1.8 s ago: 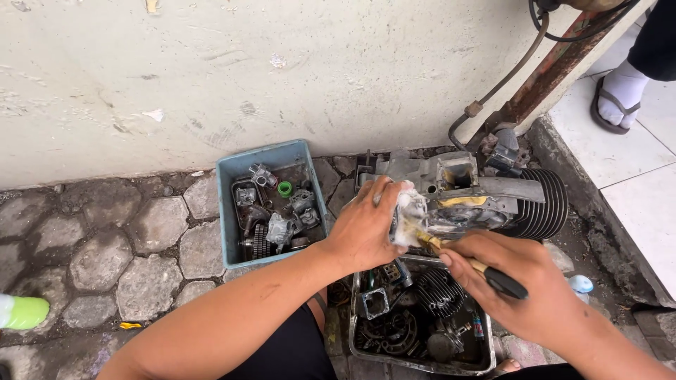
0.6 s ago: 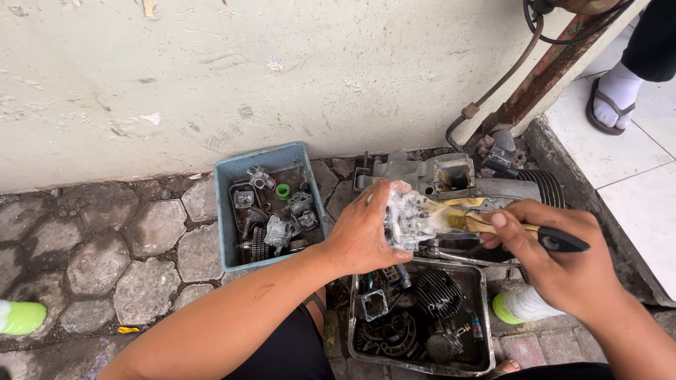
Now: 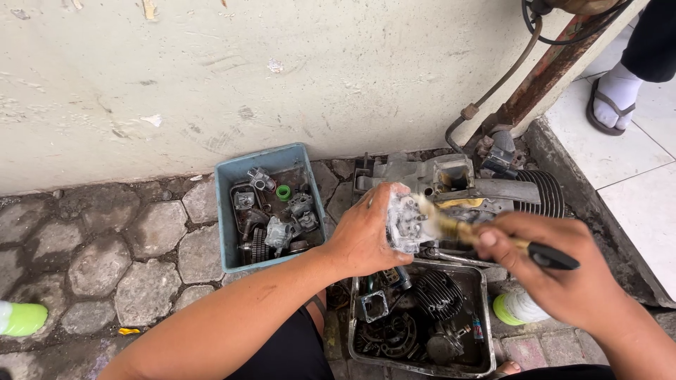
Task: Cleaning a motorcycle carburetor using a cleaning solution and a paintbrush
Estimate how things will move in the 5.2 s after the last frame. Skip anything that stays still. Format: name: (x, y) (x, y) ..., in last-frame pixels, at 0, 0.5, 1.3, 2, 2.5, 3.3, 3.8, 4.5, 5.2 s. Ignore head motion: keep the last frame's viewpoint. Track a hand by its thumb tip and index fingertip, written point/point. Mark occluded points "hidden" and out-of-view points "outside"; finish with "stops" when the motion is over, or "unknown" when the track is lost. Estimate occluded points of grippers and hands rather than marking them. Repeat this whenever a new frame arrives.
silver metal carburetor body: (407, 222) (405, 228) (406, 229) (412, 234) (408, 235) (406, 232) (395, 221) (364, 200) (385, 202)
wooden paintbrush with black handle tip: (494, 237) (482, 255) (481, 234) (515, 220) (501, 240) (506, 244) (486, 235) (471, 176) (516, 244)
left hand: (412, 262)/(398, 193) (405, 269)/(402, 194) (403, 270)/(399, 197) (408, 274)/(408, 205) (401, 272)/(404, 205) (399, 275)/(396, 193) (398, 263)/(389, 191) (363, 189)/(374, 192) (342, 172)/(363, 161)
right hand: (486, 247)/(476, 246) (473, 252)/(477, 261) (472, 233)/(462, 237) (527, 223)/(509, 223) (497, 232)/(482, 240) (502, 246)/(489, 240) (483, 234)/(472, 229) (480, 174)/(462, 168) (536, 247)/(527, 237)

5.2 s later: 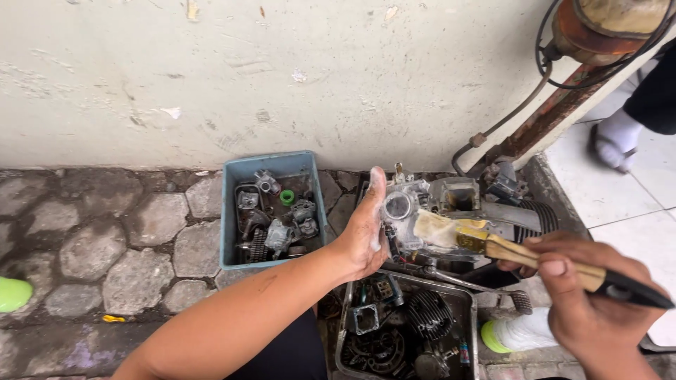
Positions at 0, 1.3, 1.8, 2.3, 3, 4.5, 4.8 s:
silver metal carburetor body: (404, 211) (435, 195) (431, 197) (419, 199) (430, 209) (417, 223) (420, 218)
wooden paintbrush with black handle tip: (528, 259) (468, 264) (462, 265) (471, 263) (462, 290) (545, 249) (535, 240)
left hand: (372, 178)/(383, 172) (451, 203)/(435, 188) (447, 196)/(427, 183) (439, 199)/(419, 185) (450, 209)/(429, 199) (422, 192)/(432, 185) (432, 198)/(443, 194)
right hand: (547, 262)/(539, 253) (443, 264)/(457, 258) (437, 262)/(447, 257) (453, 276)/(454, 259) (440, 298)/(446, 283) (550, 258)/(543, 264) (523, 248)/(528, 235)

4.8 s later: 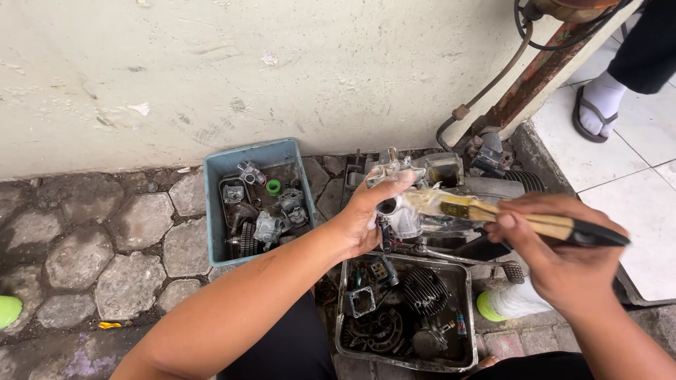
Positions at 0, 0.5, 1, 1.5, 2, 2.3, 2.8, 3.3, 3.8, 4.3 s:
silver metal carburetor body: (397, 201) (396, 185) (393, 179) (380, 182) (388, 185) (395, 176) (396, 175) (397, 179) (401, 186) (391, 169)
wooden paintbrush with black handle tip: (511, 216) (541, 193) (477, 221) (446, 247) (468, 232) (499, 194) (453, 234) (449, 238) (434, 263) (479, 250)
left hand: (405, 180)/(420, 174) (379, 159)/(422, 164) (380, 163)/(386, 174) (397, 164)/(402, 159) (391, 162)/(405, 165) (403, 174)/(405, 165) (395, 168)/(385, 157) (389, 169)/(383, 166) (386, 168)/(358, 158) (397, 185)/(374, 154)
right hand: (500, 225)/(505, 212) (561, 196)/(562, 198) (467, 242)/(464, 225) (434, 259)/(429, 246) (454, 248)/(445, 232) (505, 188)/(490, 187) (445, 247)/(442, 234) (437, 257)/(431, 240) (423, 277)/(413, 259) (466, 247)/(463, 243)

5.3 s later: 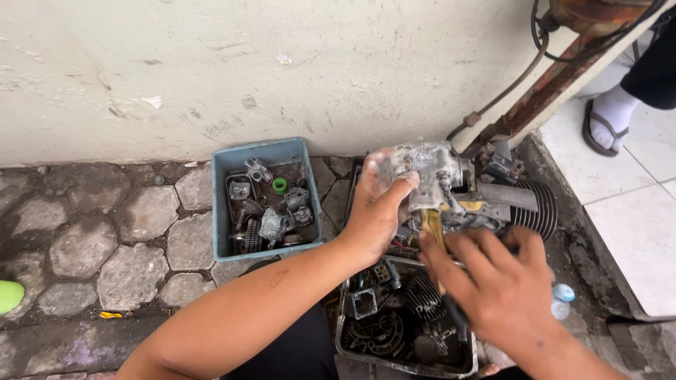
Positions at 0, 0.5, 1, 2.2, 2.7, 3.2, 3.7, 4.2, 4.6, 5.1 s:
silver metal carburetor body: (423, 176) (417, 172) (421, 180) (420, 186) (423, 185) (415, 192) (426, 212) (406, 236) (366, 257) (352, 238)
wooden paintbrush with black handle tip: (443, 266) (504, 289) (546, 232) (514, 244) (530, 218) (548, 235) (486, 249) (452, 269) (382, 277) (368, 289)
left hand: (412, 178)/(402, 161) (404, 172)/(391, 151) (423, 179)/(409, 155) (414, 167)/(414, 157) (430, 179)/(419, 152) (440, 222)/(432, 174) (421, 238)/(431, 182) (405, 263)/(420, 210) (367, 284)/(371, 240) (352, 263)/(354, 210)
right hand: (424, 252)/(425, 237) (509, 301)/(492, 286) (554, 233)/(538, 231) (494, 256)/(489, 243) (524, 224)/(507, 212) (567, 237)/(557, 235) (466, 254)/(459, 242) (431, 273)/(426, 262) (363, 287)/(362, 274) (356, 295)/(358, 284)

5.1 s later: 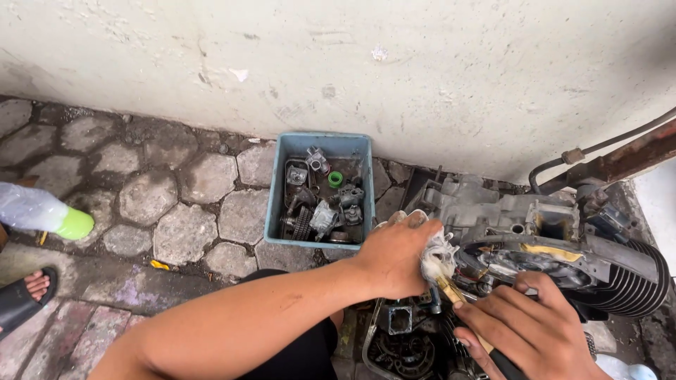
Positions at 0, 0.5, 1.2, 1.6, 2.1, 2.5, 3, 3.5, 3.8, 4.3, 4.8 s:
silver metal carburetor body: (437, 256) (441, 236) (460, 250) (455, 236) (440, 261) (431, 234) (453, 234) (428, 196) (430, 177) (415, 199) (442, 220)
wooden paintbrush with black handle tip: (471, 323) (465, 314) (517, 291) (520, 301) (514, 292) (491, 253) (494, 257) (431, 183) (442, 183) (447, 244) (509, 302)
left hand: (434, 283)/(443, 227) (437, 268)/(448, 211) (454, 270)/(478, 225) (442, 259)/(462, 208) (430, 282)/(451, 233) (403, 241)/(451, 205) (431, 261)/(477, 210) (418, 222)/(442, 176) (429, 198)/(429, 151) (404, 223)/(418, 177) (420, 247)/(447, 194)
right hand: (456, 326)/(458, 314) (437, 319)/(448, 293) (495, 293)/(482, 271) (504, 317)/(492, 284) (503, 305)/(505, 302) (481, 255)/(474, 248) (481, 262)/(477, 250) (417, 173)/(424, 178) (422, 177)/(425, 171) (435, 246)/(429, 237) (486, 298)/(472, 288)

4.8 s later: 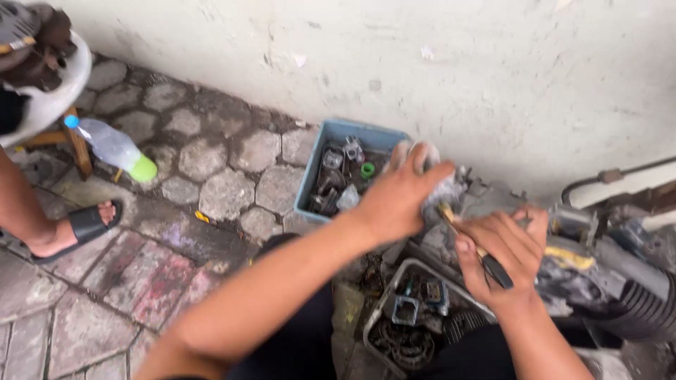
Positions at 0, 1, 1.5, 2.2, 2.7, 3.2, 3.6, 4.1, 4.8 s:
silver metal carburetor body: (445, 194) (418, 188) (408, 175) (407, 171) (411, 171) (411, 165) (412, 163) (418, 182) (427, 213)
wooden paintbrush with black handle tip: (473, 244) (438, 216) (413, 227) (423, 211) (433, 216) (489, 200) (511, 195) (518, 207) (524, 214)
left hand: (422, 217)/(451, 171) (418, 207)/(427, 175) (397, 188)/(410, 168) (405, 189)/(405, 164) (409, 191)/(411, 162) (422, 190)/(410, 156) (425, 184)/(423, 144) (429, 199)/(425, 169) (419, 241)/(451, 180)
right hand: (454, 236)/(447, 231) (425, 225)/(425, 211) (396, 233)/(401, 225) (410, 218)/(415, 207) (419, 223)/(422, 210) (513, 208)/(502, 209) (537, 201)/(520, 205) (539, 203)/(524, 209) (548, 208)/(529, 214)

